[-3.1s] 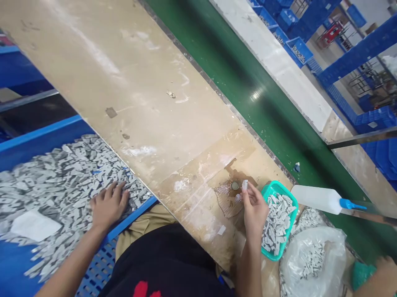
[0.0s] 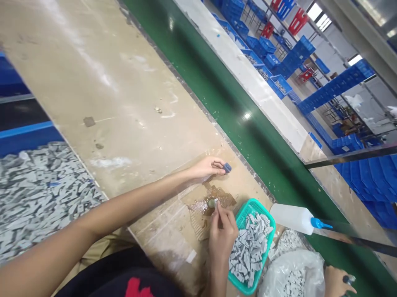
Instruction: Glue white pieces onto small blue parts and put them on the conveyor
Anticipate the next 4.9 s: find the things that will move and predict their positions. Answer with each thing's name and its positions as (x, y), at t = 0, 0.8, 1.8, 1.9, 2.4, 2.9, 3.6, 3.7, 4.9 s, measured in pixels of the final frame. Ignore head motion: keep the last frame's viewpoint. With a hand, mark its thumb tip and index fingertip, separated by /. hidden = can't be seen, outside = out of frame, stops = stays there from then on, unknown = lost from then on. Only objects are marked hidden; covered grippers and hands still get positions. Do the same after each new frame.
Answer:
small blue part: (227, 167) (226, 204) (225, 205) (224, 204) (226, 201) (217, 195) (204, 193) (204, 195) (215, 183)
small white piece: (216, 202) (231, 209) (228, 204) (228, 203) (232, 201) (227, 179) (212, 185) (212, 185) (213, 172)
left hand: (228, 175)/(227, 172) (223, 213)/(229, 206) (225, 213)/(228, 209) (224, 213)/(227, 209) (228, 206)/(233, 198) (222, 180)/(225, 180) (217, 174)/(225, 168) (217, 175)/(224, 167) (216, 162)/(222, 155)
right hand: (217, 212)/(215, 198) (235, 222)/(233, 210) (229, 216)/(230, 203) (229, 217)/(229, 203) (238, 226)/(245, 210) outside outside outside outside/(251, 289)

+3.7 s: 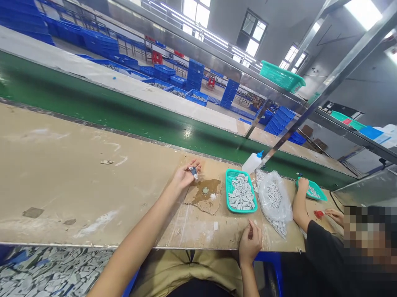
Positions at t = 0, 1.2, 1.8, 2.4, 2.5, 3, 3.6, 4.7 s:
small blue part: (193, 171) (196, 165) (194, 161) (206, 130) stops
small blue part: hidden hidden hidden (241, 152) (241, 152) (236, 152) (225, 145) (180, 159)
small white piece: hidden hidden hidden (246, 192) (245, 191) (227, 195) (229, 183) (204, 188)
left hand: (194, 168)/(195, 160) (188, 164)/(189, 157) (184, 163)/(188, 158) (190, 139)/(190, 138) (195, 143)/(194, 139) (234, 161)/(236, 155) (223, 151)/(224, 152) (192, 159)/(194, 158)
right hand: (250, 226)/(249, 220) (252, 208)/(251, 203) (239, 198)/(239, 196) (244, 193)/(247, 188) (249, 191)/(250, 187) (310, 173)/(307, 178) (288, 164)/(287, 160) (206, 190)/(205, 188)

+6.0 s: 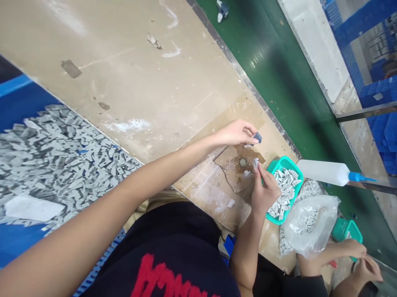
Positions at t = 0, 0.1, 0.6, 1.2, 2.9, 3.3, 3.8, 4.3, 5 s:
small blue part: (257, 137) (261, 148) (274, 167) (282, 168) (290, 93) outside stops
small white piece: (256, 162) (264, 165) (266, 170) (266, 167) (276, 99) hidden hidden hidden hidden
left hand: (258, 145)/(259, 140) (255, 155)/(258, 150) (257, 174)/(262, 167) (259, 172)/(262, 167) (270, 90)/(271, 86) (264, 94)/(271, 84) (269, 105)/(274, 102) (293, 135)/(299, 134) (289, 141)/(280, 131)
right hand: (257, 170)/(258, 163) (264, 171)/(267, 165) (270, 175)/(270, 168) (266, 175)/(268, 167) (275, 174)/(273, 178) (275, 176)/(270, 177) (285, 176)/(276, 173) (301, 181)/(296, 168) (290, 176)/(291, 166)

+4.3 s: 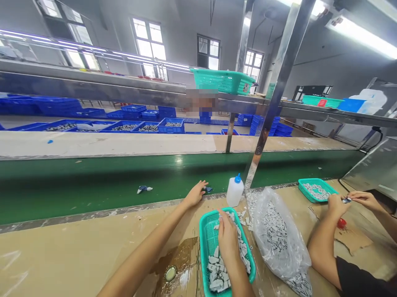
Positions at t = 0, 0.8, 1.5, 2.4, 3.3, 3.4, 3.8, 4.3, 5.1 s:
small blue part: (207, 189) (114, 235) outside (55, 292) (97, 272) (123, 265) (155, 263) (150, 261) (114, 250)
small white piece: hidden (213, 224) (171, 272) (167, 275) (173, 257) (180, 246) (179, 250) (178, 249) (175, 235)
left hand: (203, 192)/(208, 185) (173, 220)/(175, 213) (133, 239)/(146, 229) (139, 235)/(148, 228) (158, 243)/(162, 234) (167, 252)/(170, 241) (178, 267)/(181, 254) (179, 260)/(183, 250) (170, 241)/(173, 240)
right hand: (223, 219)/(216, 212) (211, 228)/(210, 218) (175, 270)/(176, 268) (170, 280)/(170, 274) (178, 260)/(176, 253) (183, 253)/(182, 244) (188, 251)/(179, 249) (188, 252)/(177, 249) (207, 234)/(204, 223)

